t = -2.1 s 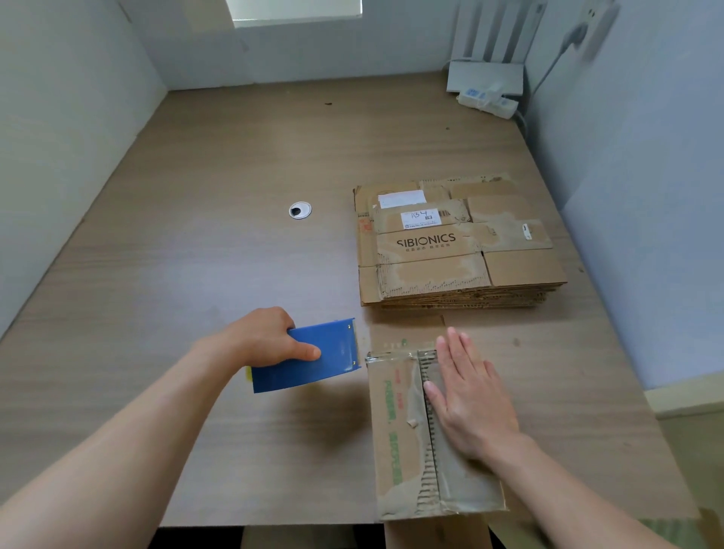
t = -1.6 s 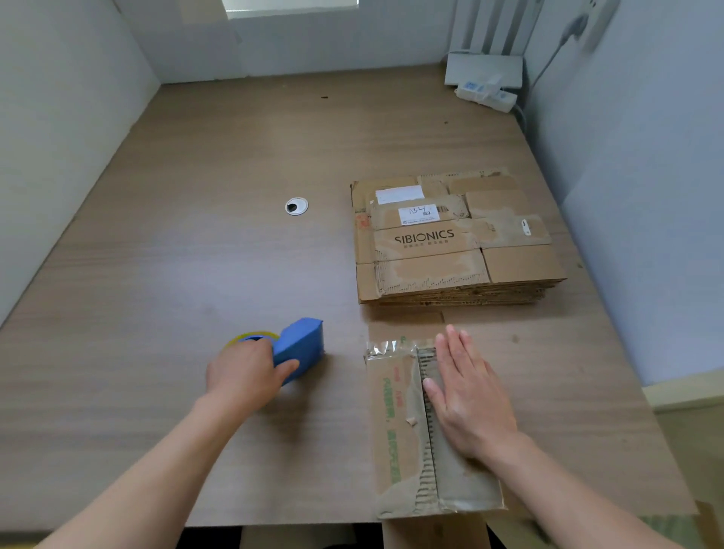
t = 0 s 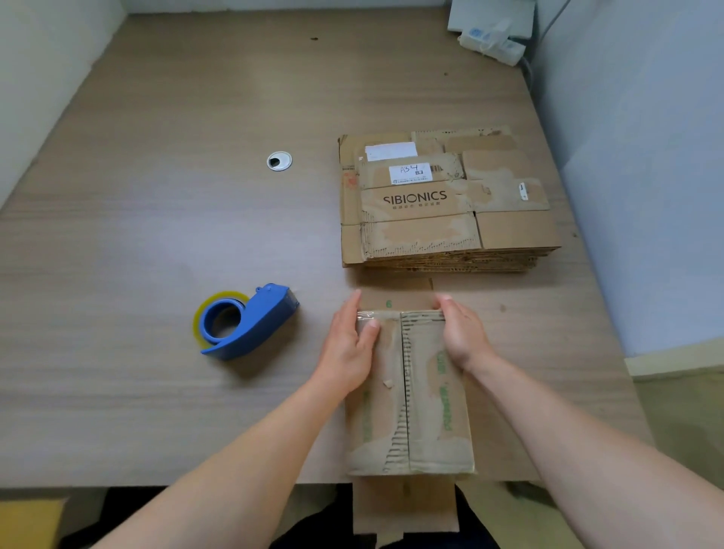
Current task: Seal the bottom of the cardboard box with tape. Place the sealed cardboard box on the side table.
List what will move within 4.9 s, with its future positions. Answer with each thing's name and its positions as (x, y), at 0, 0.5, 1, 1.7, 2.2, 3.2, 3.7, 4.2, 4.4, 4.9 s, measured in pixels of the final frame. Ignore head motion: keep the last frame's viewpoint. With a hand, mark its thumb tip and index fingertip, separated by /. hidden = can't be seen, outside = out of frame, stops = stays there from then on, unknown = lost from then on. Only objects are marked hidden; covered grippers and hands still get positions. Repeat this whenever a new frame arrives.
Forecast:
cardboard box with green print: (408, 393) (405, 394) (410, 404) (457, 428) (444, 405) (388, 413) outside outside outside outside
left hand: (372, 318)/(356, 291) (368, 354)/(357, 329) (392, 403)/(371, 370) (440, 459)/(419, 435) (425, 475)/(397, 421) (351, 496)/(338, 441) outside outside outside outside
right hand: (443, 295)/(424, 304) (424, 359)/(448, 318) (459, 380)/(434, 395) (537, 435)/(519, 434) (477, 501)/(503, 403) (460, 459)/(448, 409) outside outside outside outside

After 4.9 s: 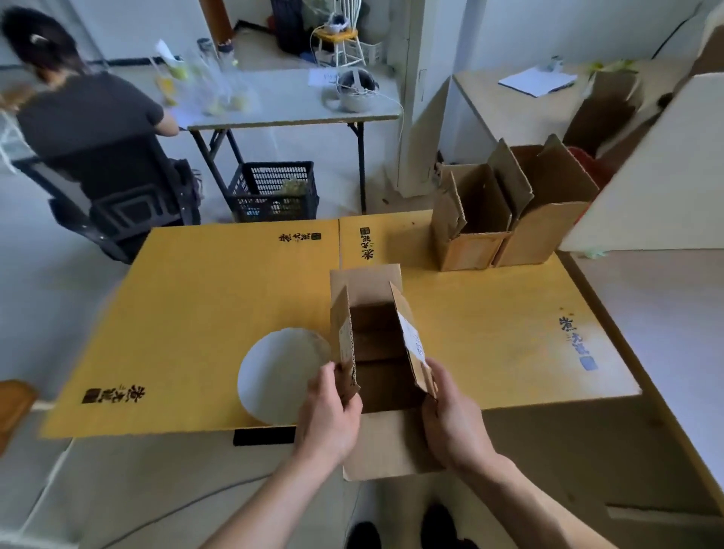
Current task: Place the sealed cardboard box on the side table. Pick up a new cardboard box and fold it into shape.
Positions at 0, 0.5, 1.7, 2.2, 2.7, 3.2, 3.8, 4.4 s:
cardboard box with green print: (379, 364) (387, 297) (403, 233) (399, 234) (399, 234) (399, 234) hidden hidden
left hand: (355, 391)/(338, 362) (359, 313)/(357, 296) (375, 252)/(372, 247) (385, 255)/(375, 251) (550, 319)/(539, 293) outside outside outside
right hand: (434, 402)/(423, 359) (431, 305)/(418, 288) (445, 241)/(440, 243) (461, 249)/(460, 252) (616, 327)/(615, 322) outside outside outside

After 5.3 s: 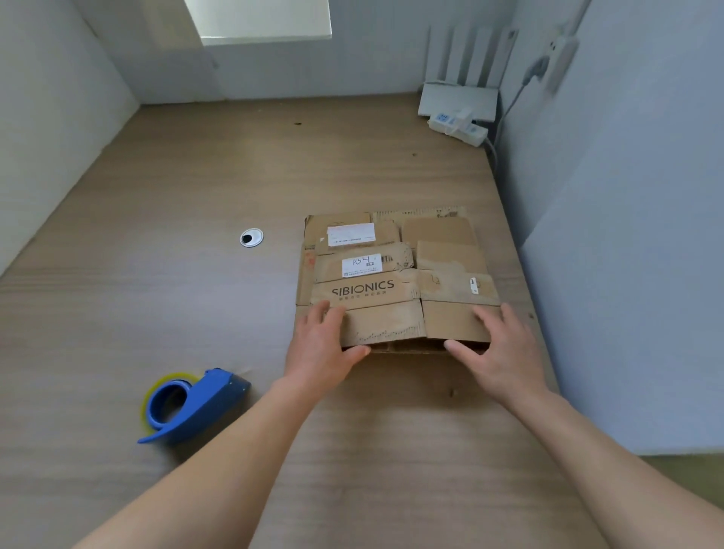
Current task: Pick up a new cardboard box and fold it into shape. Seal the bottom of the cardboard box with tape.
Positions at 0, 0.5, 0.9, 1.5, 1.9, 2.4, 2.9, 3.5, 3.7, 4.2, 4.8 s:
SIBIONICS cardboard box: (396, 283) (390, 336) (377, 459) (372, 483) (384, 491) (378, 478) (381, 476) (374, 449) (369, 456) (347, 469) (340, 472)
left hand: (365, 345)/(343, 310) (289, 326)/(270, 321) (297, 402)/(275, 409) (295, 408)/(293, 411) (324, 447)/(314, 474) (325, 445)/(324, 452) (331, 440)/(325, 452) (331, 405)/(323, 373) (323, 417)/(313, 384) (306, 434)/(293, 408) (213, 424)/(186, 400)
right hand: (447, 342)/(474, 312) (483, 341)/(485, 356) (455, 415)/(478, 449) (417, 533)/(412, 486) (425, 480)/(465, 420) (424, 458)/(434, 433) (427, 444)/(438, 450) (415, 403)/(419, 375) (405, 409)/(411, 384) (377, 420)/(386, 407) (335, 473)/(340, 450)

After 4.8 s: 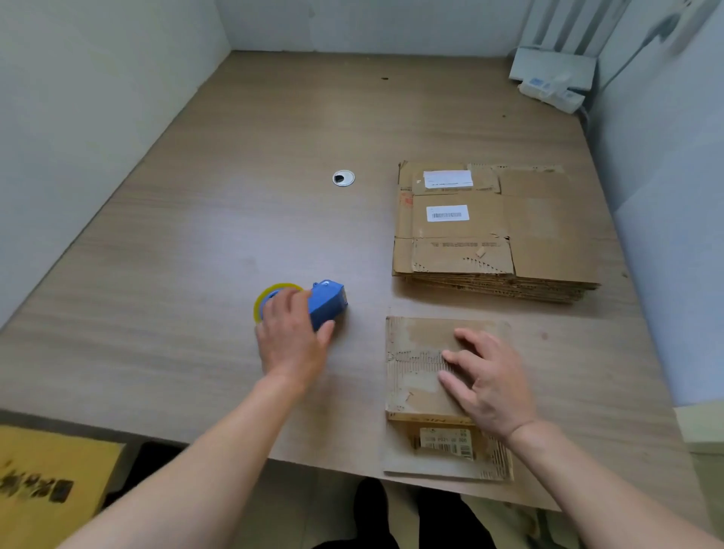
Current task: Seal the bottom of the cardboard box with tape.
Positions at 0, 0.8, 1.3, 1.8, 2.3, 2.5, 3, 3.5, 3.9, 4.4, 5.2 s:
blue tape dispenser: (305, 308) (401, 350) (400, 347) (344, 354) (390, 338) (390, 338) (393, 350) (400, 344) (405, 346) (307, 341) (327, 323)
SIBIONICS cardboard box: (443, 379) (453, 387) (456, 386) (459, 374) (454, 381) (454, 382) (444, 386) (440, 386) (441, 388) (444, 381) (442, 382)
left hand: (328, 324)/(306, 299) (392, 377)/(398, 353) (391, 370)/(398, 348) (330, 375)/(320, 357) (414, 334)/(387, 316) (415, 334)/(388, 317) (421, 346)/(395, 327) (427, 340)/(402, 322) (433, 342)/(409, 321) (316, 337)/(294, 327) (329, 322)/(309, 314)
right hand: (443, 377)/(446, 359) (465, 368)/(457, 329) (462, 355)/(453, 334) (492, 341)/(483, 353) (520, 352)/(520, 370) (522, 359)/(518, 378) (521, 373)/(513, 388) (513, 373)/(520, 368) (498, 355)/(513, 345) (497, 356)/(490, 357) (495, 354)/(486, 358)

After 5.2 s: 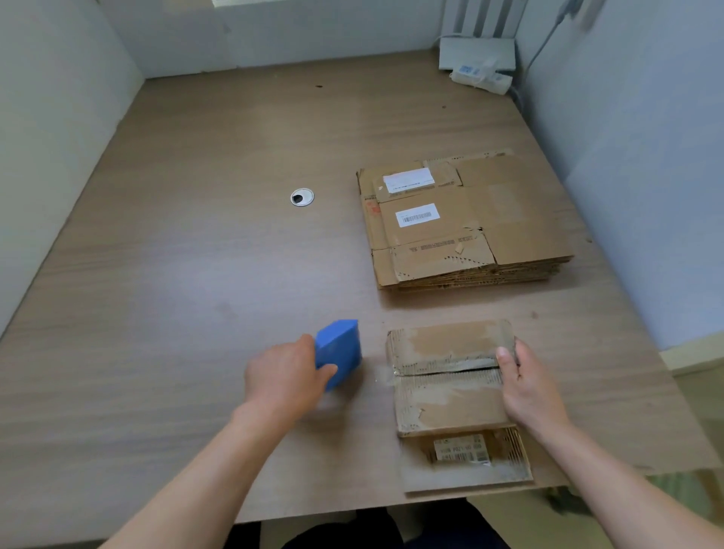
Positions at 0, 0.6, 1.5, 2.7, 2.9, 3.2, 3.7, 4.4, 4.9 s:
blue tape dispenser: (326, 355) (263, 363) (263, 363) (270, 357) (271, 355) (305, 335) (350, 339) (326, 347) (323, 331)
SIBIONICS cardboard box: (455, 387) (456, 386) (448, 393) (425, 403) stops
left hand: (330, 357)/(307, 353) (341, 370)/(327, 337) (419, 337)/(403, 321) (281, 375)/(264, 366) (275, 373)/(264, 366) (291, 379)/(290, 347) (327, 382)/(335, 344) (315, 377)/(291, 359) (340, 322)/(309, 322)
right hand: (499, 347)/(490, 353) (500, 346)/(491, 350) (507, 397)/(552, 360) (445, 414)/(474, 358) (447, 410)/(474, 355) (420, 361)/(416, 322) (414, 352)/(403, 330) (464, 316)/(466, 327) (470, 329)/(470, 337)

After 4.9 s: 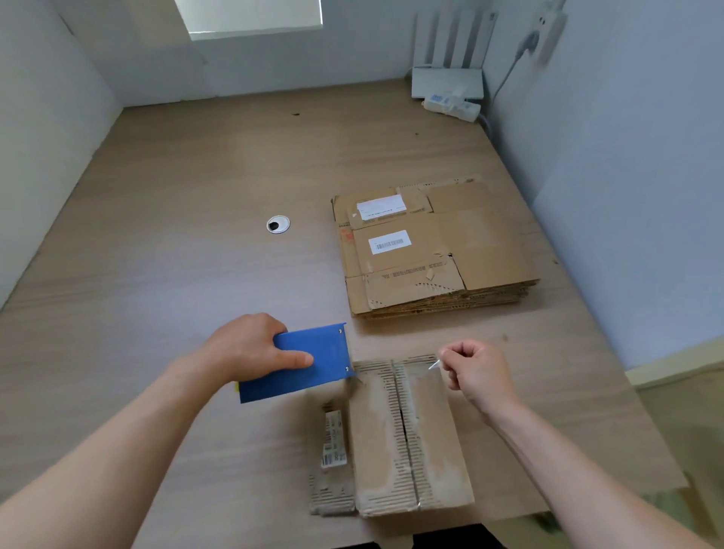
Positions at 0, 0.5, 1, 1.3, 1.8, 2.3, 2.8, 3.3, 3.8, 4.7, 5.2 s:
blue tape dispenser: (294, 363) (294, 370) (299, 371) (286, 380) (295, 386) (218, 381) (219, 394) stops
left hand: (309, 355)/(278, 357) (308, 362)/(279, 364) (312, 363)/(284, 364) (293, 377)/(267, 380) (302, 377)/(270, 373) (229, 401)/(213, 401) (377, 383)/(372, 365) (350, 353)/(365, 365) (352, 354)/(355, 366) (375, 449)/(341, 391) (362, 415)/(317, 368)
right hand: (440, 356)/(439, 366) (430, 351)/(428, 362) (390, 393)/(403, 345) (386, 396)/(398, 347) (385, 397)/(398, 348) (385, 394)/(399, 345) (383, 395)/(395, 351) (406, 360)/(401, 342) (422, 351)/(405, 362) (451, 388)/(466, 396) (446, 440)/(472, 367)

